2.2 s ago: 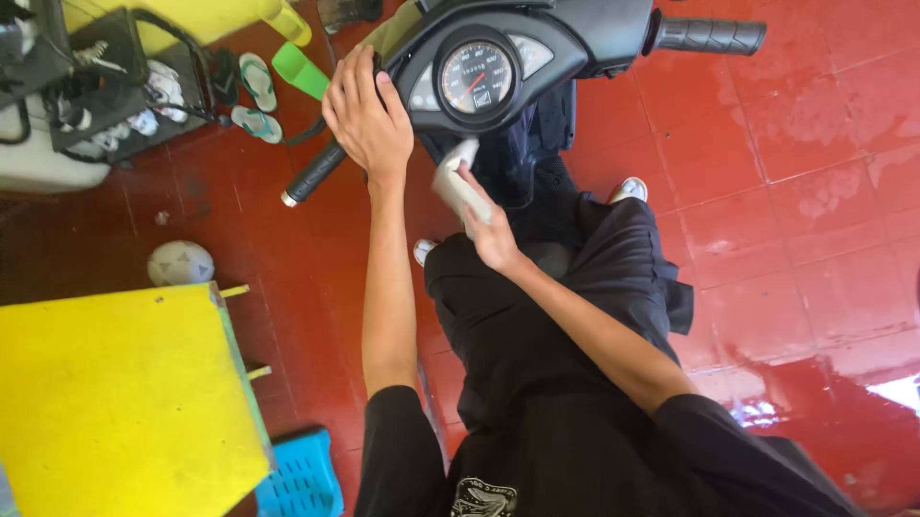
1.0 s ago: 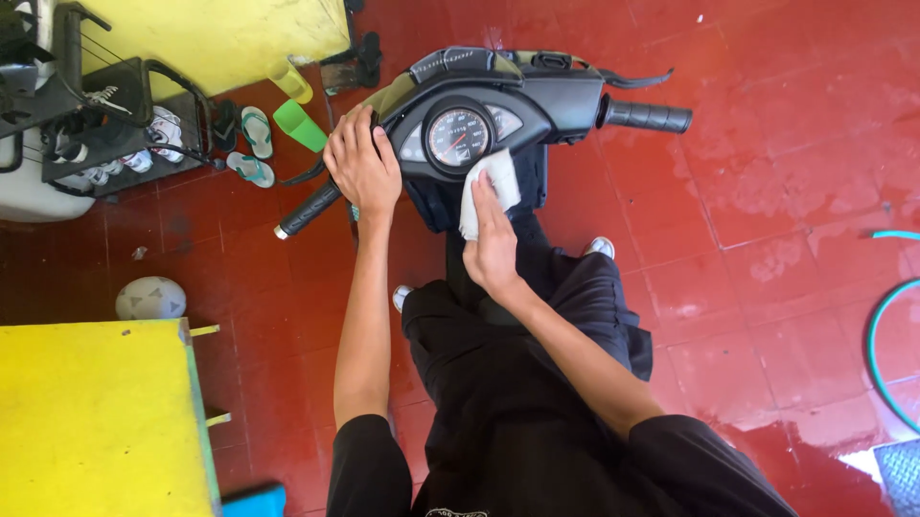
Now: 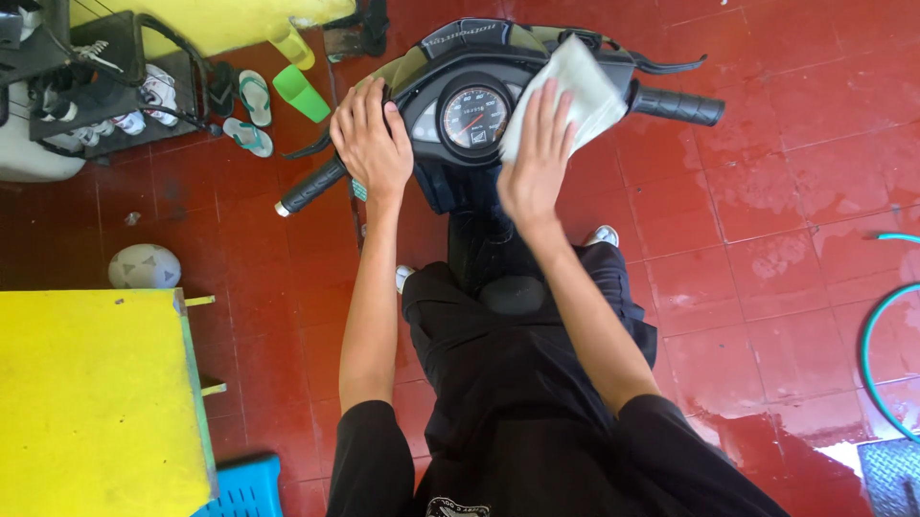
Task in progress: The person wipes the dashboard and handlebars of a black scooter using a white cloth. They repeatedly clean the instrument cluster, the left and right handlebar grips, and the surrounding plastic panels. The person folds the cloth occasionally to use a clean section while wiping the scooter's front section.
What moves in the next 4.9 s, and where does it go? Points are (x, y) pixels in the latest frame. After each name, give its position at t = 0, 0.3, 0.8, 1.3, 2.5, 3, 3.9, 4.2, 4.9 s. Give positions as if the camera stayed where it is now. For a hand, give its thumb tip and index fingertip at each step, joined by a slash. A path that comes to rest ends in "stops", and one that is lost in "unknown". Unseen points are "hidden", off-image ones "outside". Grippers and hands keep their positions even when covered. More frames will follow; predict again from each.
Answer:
white cloth: (566, 95) (544, 127) (522, 157) (516, 162) (472, 267) (261, 127) (436, 125) (502, 150) (448, 110)
left hand: (391, 105)/(381, 80) (392, 103)/(383, 81) (394, 104)/(385, 81) (394, 104)/(385, 79) (464, 275)/(463, 215) (314, 141)/(273, 113) (456, 159)/(446, 144) (515, 207)/(515, 155) (383, 170)/(370, 143)
right hand: (519, 166)/(536, 93) (501, 186)/(524, 123) (488, 200)/(510, 147) (486, 202)/(508, 149) (466, 244)/(467, 242) (474, 121)/(481, 78) (493, 143)/(495, 108) (509, 163)/(510, 144) (432, 150)/(416, 122)

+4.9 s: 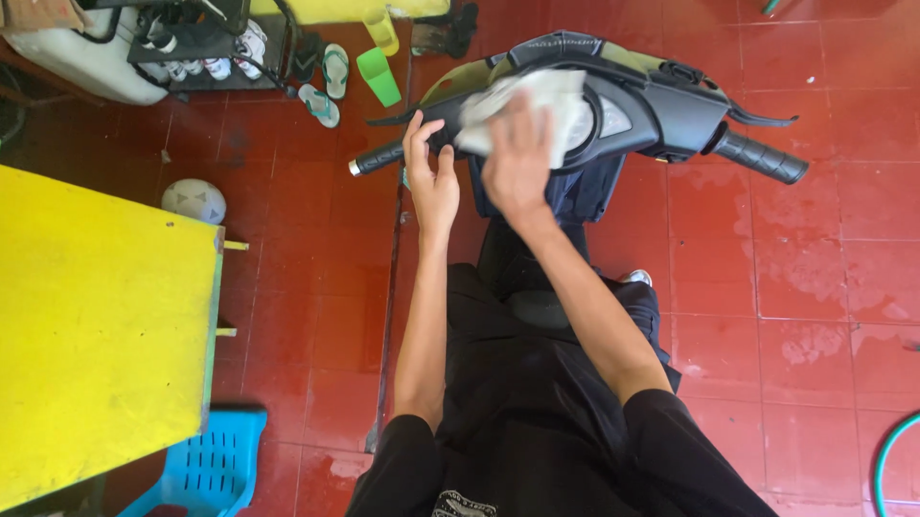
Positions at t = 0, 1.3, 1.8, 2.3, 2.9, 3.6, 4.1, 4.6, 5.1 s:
white cloth: (525, 112) (475, 134) (545, 119) (471, 162) (520, 254) (594, 242) (628, 251) (632, 244) (661, 232)
left hand: (449, 154)/(444, 126) (431, 154)/(435, 146) (409, 157)/(415, 154) (416, 161)/(420, 156) (517, 252)/(517, 212) (619, 229)/(588, 235) (602, 216)/(622, 234) (641, 294)/(661, 281) (498, 78)/(488, 56)
right hand: (498, 147)/(491, 117) (458, 167)/(447, 157) (562, 122)/(583, 99) (455, 192)/(444, 176) (522, 239)/(520, 218) (627, 220)/(595, 208) (662, 238)/(624, 225) (719, 275)/(658, 216) (757, 280)/(705, 223)

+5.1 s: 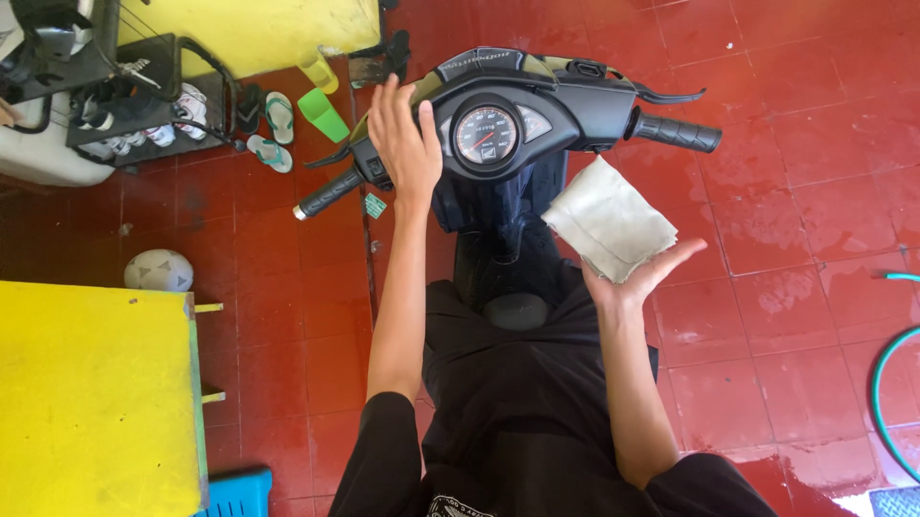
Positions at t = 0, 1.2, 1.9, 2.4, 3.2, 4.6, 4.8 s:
white cloth: (609, 220) (514, 172) (613, 83) (615, 72) (599, 81) (613, 90) (611, 89)
right hand: (703, 249)/(648, 203) (491, 203)/(499, 166) (588, 124)/(602, 55) (605, 73)/(620, 68) (576, 98)/(580, 63) (598, 113)/(605, 80) (599, 112)/(606, 82)

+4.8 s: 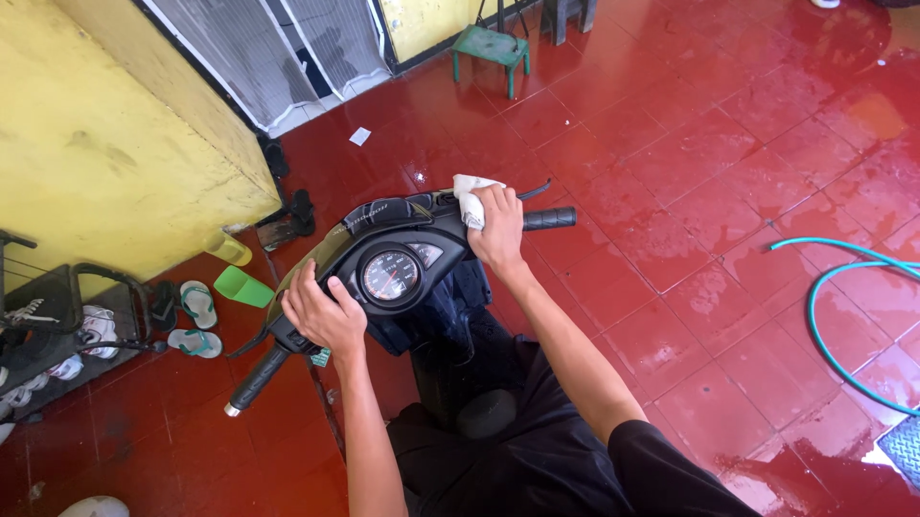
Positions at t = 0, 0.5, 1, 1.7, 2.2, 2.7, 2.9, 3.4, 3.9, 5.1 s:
white cloth: (474, 198) (473, 197) (472, 199) (471, 199) (471, 200) (485, 218) (482, 234) (448, 312) (425, 380) (400, 399)
left hand: (333, 275)/(313, 259) (333, 279)/(314, 262) (348, 272)/(314, 260) (341, 275)/(311, 263) (337, 278)/(313, 263) (335, 278)/(311, 263) (338, 279)/(313, 264) (336, 276)/(309, 261) (418, 378)/(415, 359) (387, 398)/(377, 390)
right hand: (472, 217)/(468, 195) (473, 208)/(474, 192) (474, 215)/(474, 195) (472, 216)/(473, 197) (471, 215)/(473, 196) (483, 247)/(473, 210) (470, 276)/(464, 234) (457, 310)/(449, 294) (436, 368)/(426, 360) (416, 390)/(411, 377)

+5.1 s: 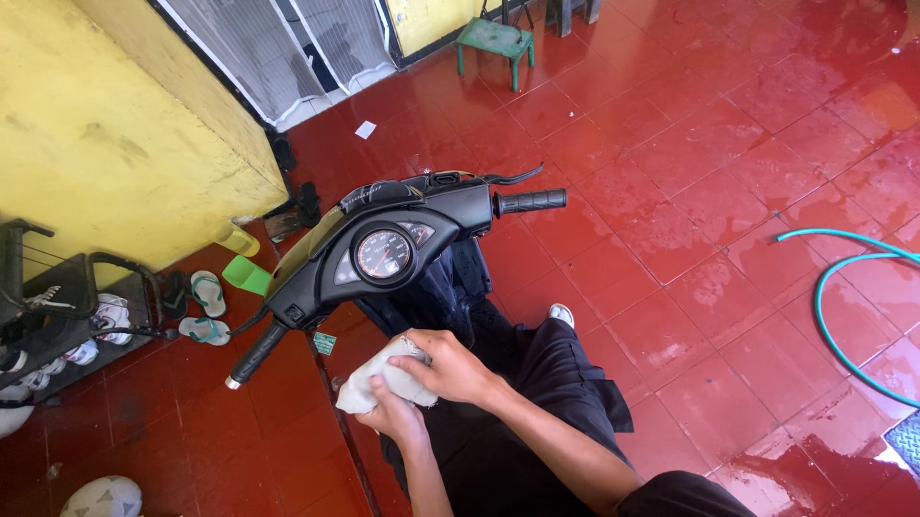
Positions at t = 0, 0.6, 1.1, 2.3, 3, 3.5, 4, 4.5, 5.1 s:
white cloth: (385, 376) (410, 358) (452, 353) (462, 354) (463, 358) (468, 359) (465, 353) (450, 364) (380, 304)
left hand: (375, 377)/(366, 370) (391, 365)/(382, 356) (444, 368)/(437, 354) (422, 359)/(422, 343) (426, 362)/(445, 353) (450, 368)/(462, 366) (445, 364)/(442, 354) (412, 363)/(438, 351) (383, 312)/(354, 310)
right hand: (398, 364)/(394, 352) (428, 335)/(427, 334) (461, 307)/(463, 315) (448, 328)/(449, 334) (456, 325)/(457, 333) (455, 320)/(457, 331) (451, 325)/(454, 333) (446, 322)/(447, 329) (388, 268)/(388, 253)

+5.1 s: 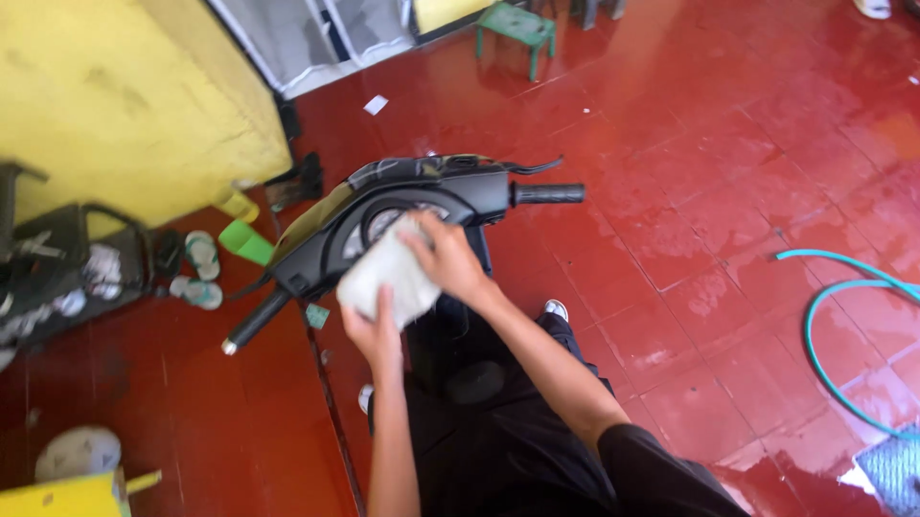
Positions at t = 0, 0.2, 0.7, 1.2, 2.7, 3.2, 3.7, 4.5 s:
white cloth: (390, 276) (360, 251) (309, 245) (290, 236) (373, 149) (375, 144) (384, 202) (284, 149)
left hand: (391, 285)/(362, 280) (357, 260)/(331, 259) (329, 226)/(290, 218) (340, 227)/(307, 205) (398, 161)/(389, 165) (378, 136)/(363, 134) (399, 243)/(399, 195) (317, 169)/(309, 135)
right hand: (403, 240)/(404, 225) (378, 211)/(377, 198) (354, 239)/(350, 215) (378, 211)/(370, 183) (384, 221)/(380, 194) (386, 215)/(382, 188) (388, 223)/(395, 185) (383, 220)/(393, 183)

